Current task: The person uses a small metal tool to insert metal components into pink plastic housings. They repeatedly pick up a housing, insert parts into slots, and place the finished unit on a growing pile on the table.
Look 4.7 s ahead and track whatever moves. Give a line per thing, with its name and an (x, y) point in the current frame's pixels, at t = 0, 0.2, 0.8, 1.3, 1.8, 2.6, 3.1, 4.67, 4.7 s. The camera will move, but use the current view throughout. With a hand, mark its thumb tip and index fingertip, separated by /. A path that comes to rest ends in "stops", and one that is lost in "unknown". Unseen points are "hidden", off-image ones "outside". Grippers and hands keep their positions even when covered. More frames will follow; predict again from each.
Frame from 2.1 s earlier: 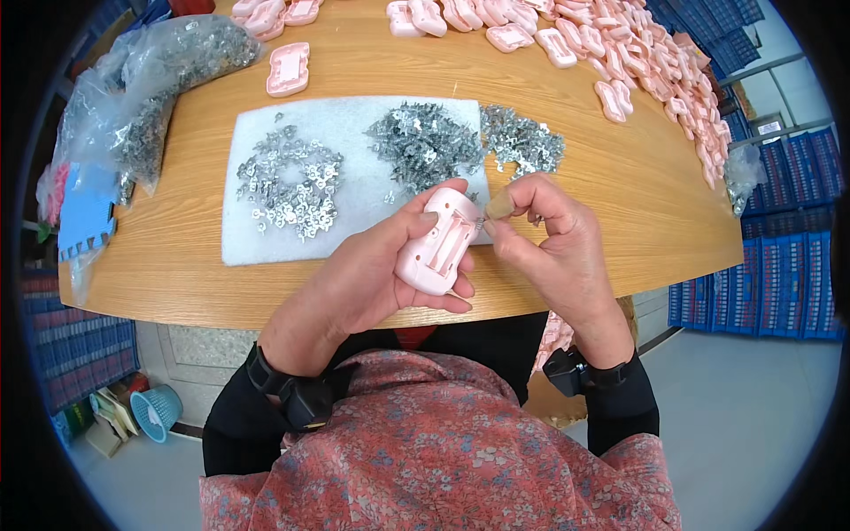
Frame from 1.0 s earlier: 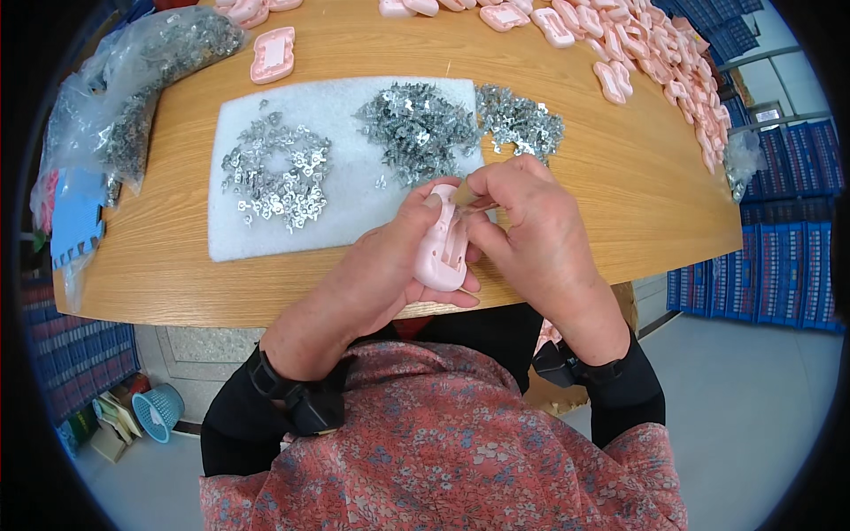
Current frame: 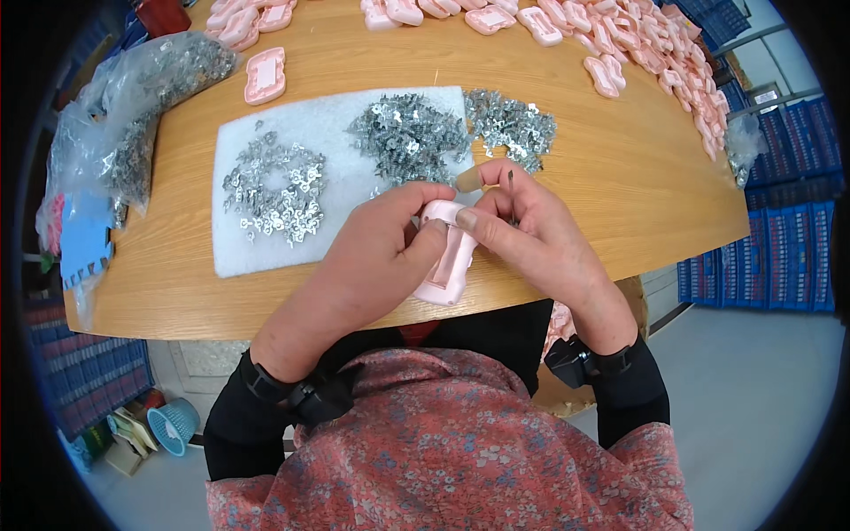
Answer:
pink plastic housing: (445, 252) (432, 244) (387, 243) (375, 237) (365, 230) (407, 251) (374, 299) (336, 241) (337, 243)
small metal screwdriver tool: (511, 196) (510, 196) (505, 194) (592, 163) (551, 182) (562, 201) (506, 209) (431, 161) (432, 165)
small metal battery contact: hidden hidden hidden hidden hidden (537, 204) (458, 203) (361, 202) (359, 203)
left hand: (430, 228)/(449, 204) (428, 213)/(446, 196) (394, 197)/(437, 202) (375, 200)/(427, 195) (346, 195)/(364, 168) (384, 192)/(420, 172) (354, 254)/(414, 248) (321, 200)/(358, 176) (313, 195)/(361, 178)
right hand: (464, 217)/(469, 190) (465, 208)/(469, 194) (437, 216)/(434, 199) (545, 172)/(546, 164) (539, 189)/(544, 181) (541, 203)/(549, 194) (468, 209)/(473, 194) (373, 209)/(380, 193) (374, 208)/(380, 191)

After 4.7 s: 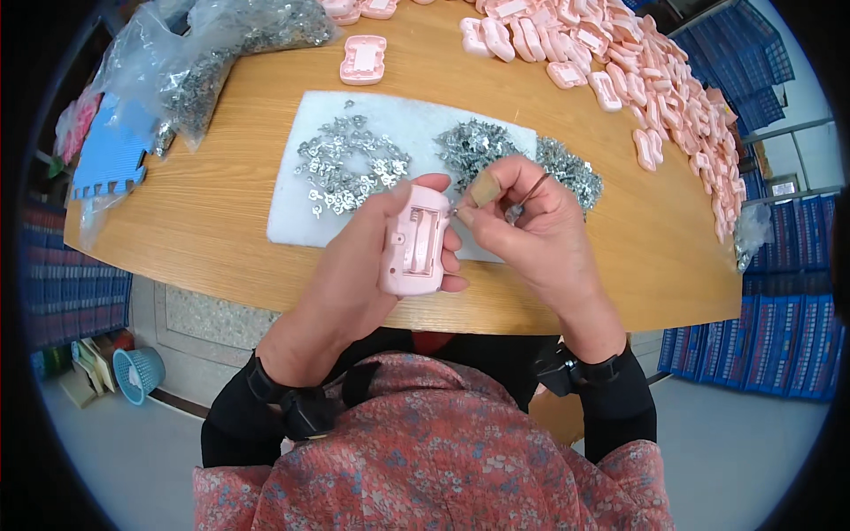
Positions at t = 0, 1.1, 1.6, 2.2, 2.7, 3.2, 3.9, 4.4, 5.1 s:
pink plastic housing: (414, 240) (437, 259) (437, 255) (451, 260) (467, 276) (408, 249) (418, 276) (425, 278) (443, 286)
small metal screwdriver tool: (529, 196) (479, 250) (521, 222) (530, 205) (531, 210) (548, 251) (521, 231) (528, 224) (538, 241)
small metal battery contact: (454, 210) hidden (454, 227) hidden hidden hidden hidden hidden hidden
left hand: (410, 189)/(449, 187) (435, 198)/(463, 207) (422, 198)/(458, 201) (440, 203)/(466, 206) (459, 251)/(471, 227) (411, 199)/(459, 214) (433, 240)/(470, 259) (435, 233)/(480, 253) (453, 234)/(496, 251)
right hand: (467, 218)/(477, 205) (469, 240)/(466, 215) (480, 226)/(486, 209) (485, 226)/(476, 213) (490, 239)/(484, 222) (501, 240)/(494, 216) (462, 252)/(461, 233) (475, 257)/(467, 236) (491, 262)/(474, 247)

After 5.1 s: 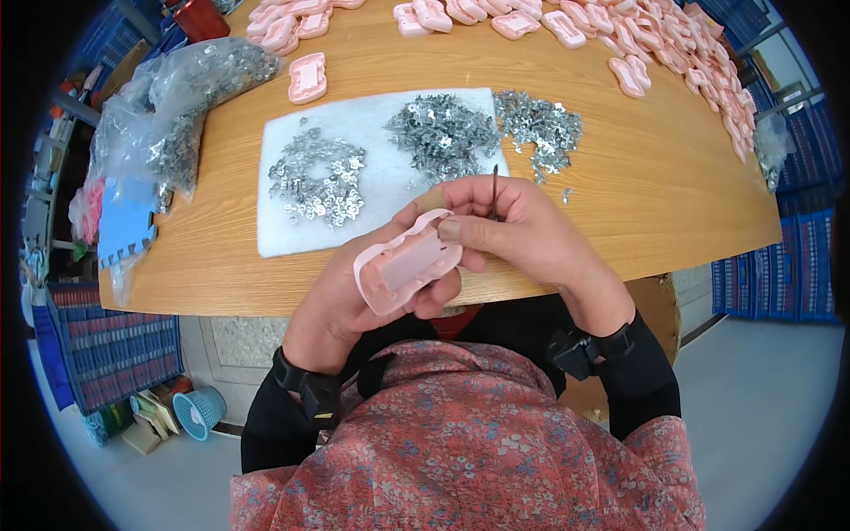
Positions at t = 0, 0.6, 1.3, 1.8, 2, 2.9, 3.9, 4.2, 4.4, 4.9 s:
pink plastic housing: (408, 262) (440, 237) (436, 238) (430, 222) (427, 217) (430, 217) (431, 222) (433, 225) (429, 228) (522, 246)
small metal screwdriver tool: (494, 194) (522, 203) (508, 216) (499, 163) (492, 169) (451, 199) (505, 203) (495, 197) (489, 185) (602, 207)
left hand: (406, 209)/(461, 216) (430, 216)/(442, 203) (426, 213)/(435, 205) (421, 208)/(435, 195) (421, 204)/(432, 188) (428, 203)/(437, 189) (420, 203)/(432, 198) (428, 205)/(437, 198) (416, 201)/(432, 191) (465, 214)/(477, 210)
right hand: (443, 227)/(432, 217) (474, 225)/(463, 197) (461, 238)/(452, 214) (490, 185)/(490, 176) (487, 201)/(495, 187) (483, 210)/(484, 204) (468, 196)/(469, 185) (462, 207)/(460, 208) (461, 209)/(456, 202) (566, 230)/(554, 219)

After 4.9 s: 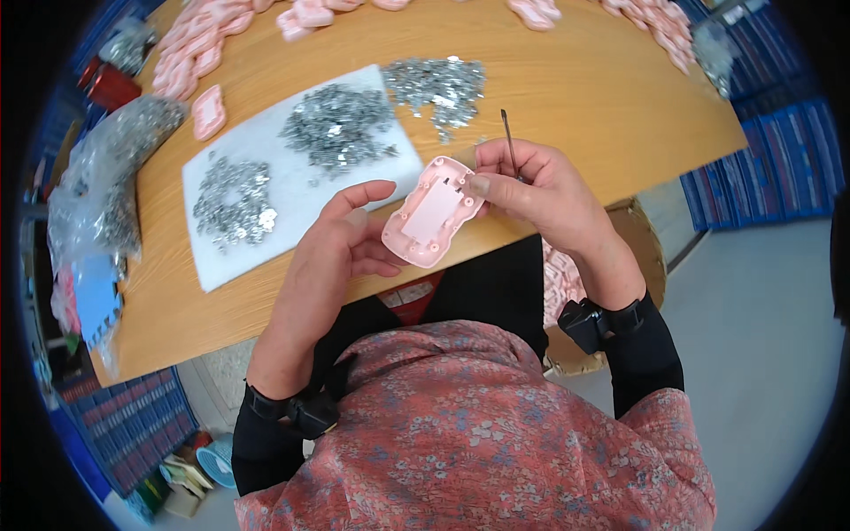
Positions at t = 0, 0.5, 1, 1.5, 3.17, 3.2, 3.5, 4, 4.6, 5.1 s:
pink plastic housing: (433, 211) (482, 298) (342, 230) (361, 203) (357, 208) (358, 212) (371, 221) (378, 227) (373, 228) (383, 233)
small metal screwdriver tool: (510, 146) (507, 209) (501, 139) (515, 129) (448, 145) (442, 147) (395, 194) (421, 180) (440, 175) (417, 171)
small metal battery contact: (481, 139) (481, 139) (482, 145) (484, 150) (394, 168) (383, 174) (385, 175) (387, 176) (389, 177) (384, 194)
left hand: (360, 197)/(384, 188) (465, 321)/(508, 295) (345, 231)/(372, 162) (377, 181)/(387, 149) (333, 158)/(376, 150) (329, 157)/(377, 152) (336, 166)/(389, 171) (346, 164)/(388, 167) (342, 162)/(391, 169) (353, 167)/(399, 176)
right hand: (473, 181)/(463, 174) (489, 239)/(469, 243) (495, 145)/(498, 137) (500, 134)/(503, 128) (406, 168)/(399, 139) (401, 172)/(394, 143) (390, 191)/(376, 171) (388, 185)/(385, 176) (399, 183)/(393, 168) (398, 193)/(404, 181)

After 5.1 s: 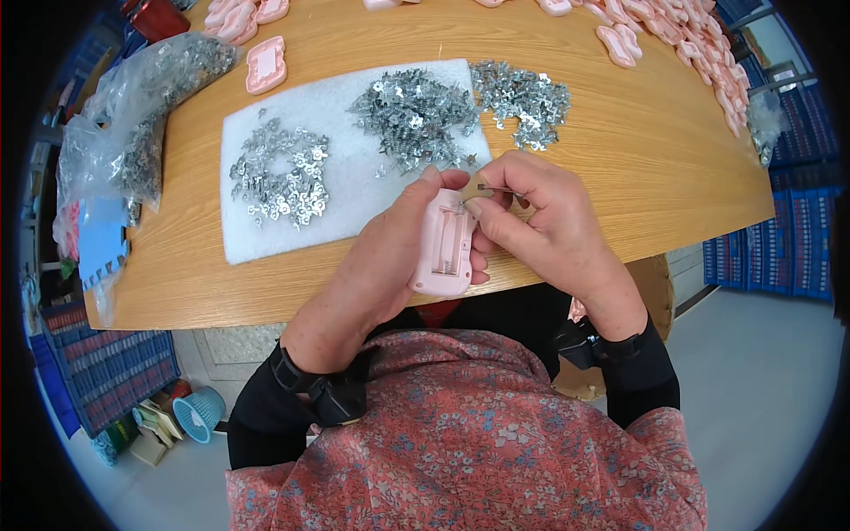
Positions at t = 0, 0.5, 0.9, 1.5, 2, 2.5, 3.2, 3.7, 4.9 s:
pink plastic housing: (445, 243) (449, 246) (445, 248) (441, 249) (441, 243) (447, 245) (452, 250) (457, 248) (398, 225)
small metal screwdriver tool: (503, 192) (461, 196) (470, 206) (470, 225) (475, 205) (475, 197) (500, 187) (512, 179) (499, 227)
left hand: (431, 167)/(470, 185) (436, 168)/(485, 205) (429, 171)/(483, 221) (428, 170)/(474, 194) (428, 165)/(472, 188) (430, 168)/(476, 189) (438, 172)/(490, 205) (444, 186)/(476, 189) (401, 175)/(447, 184)
right hand: (479, 210)/(486, 198) (468, 206)/(476, 194) (472, 216)/(473, 203) (471, 221)/(475, 207) (472, 219)/(481, 206) (478, 215)/(485, 206) (471, 212)/(469, 214) (478, 210)/(474, 202) (457, 235)/(454, 209)

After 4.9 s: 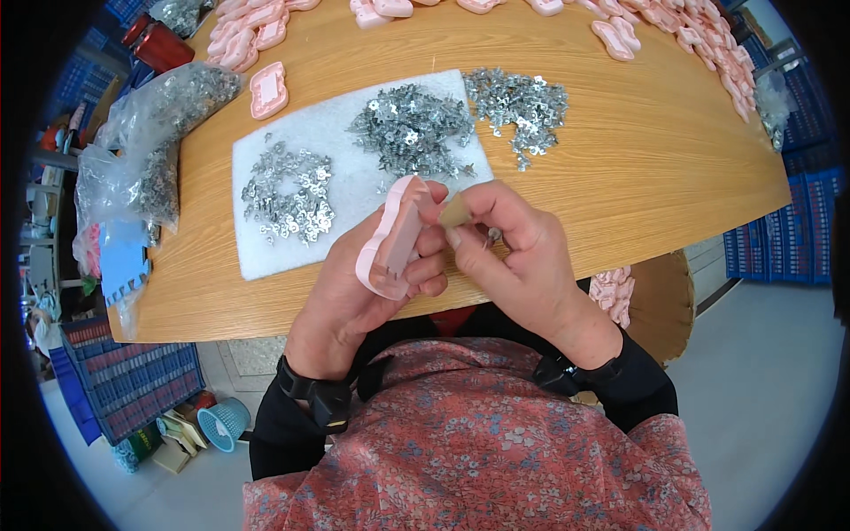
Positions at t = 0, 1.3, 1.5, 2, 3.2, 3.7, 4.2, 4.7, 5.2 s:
pink plastic housing: (396, 239) (648, 298) hidden hidden hidden hidden hidden hidden hidden
pink plastic housing: (268, 90) (268, 90) (262, 86) (247, 78) (453, 196) (452, 203) (452, 213) (461, 229) (470, 236)
small metal screwdriver tool: (494, 235) hidden hidden (592, 173) (572, 174) (581, 158) (567, 183) (538, 193) (519, 202)
small metal battery contact: hidden hidden hidden hidden (504, 208) (500, 188) (492, 197) (480, 197) (477, 201)
left hand: (395, 191)/(442, 196) (397, 137)/(404, 118) (280, 83)/(265, 64) (234, 52)/(266, 40) (492, 203)/(484, 141) (491, 203)/(478, 145) (484, 211)/(478, 157) (429, 164)/(488, 185) (450, 173)/(494, 213)
right hand: (454, 246)/(448, 220) (670, 293)/(671, 286) (699, 272)/(690, 272) (571, 173)/(570, 157) (511, 203)/(515, 187) (517, 183)/(518, 159) (503, 202)/(503, 179) (494, 207)/(494, 186) (495, 207)/(497, 188)

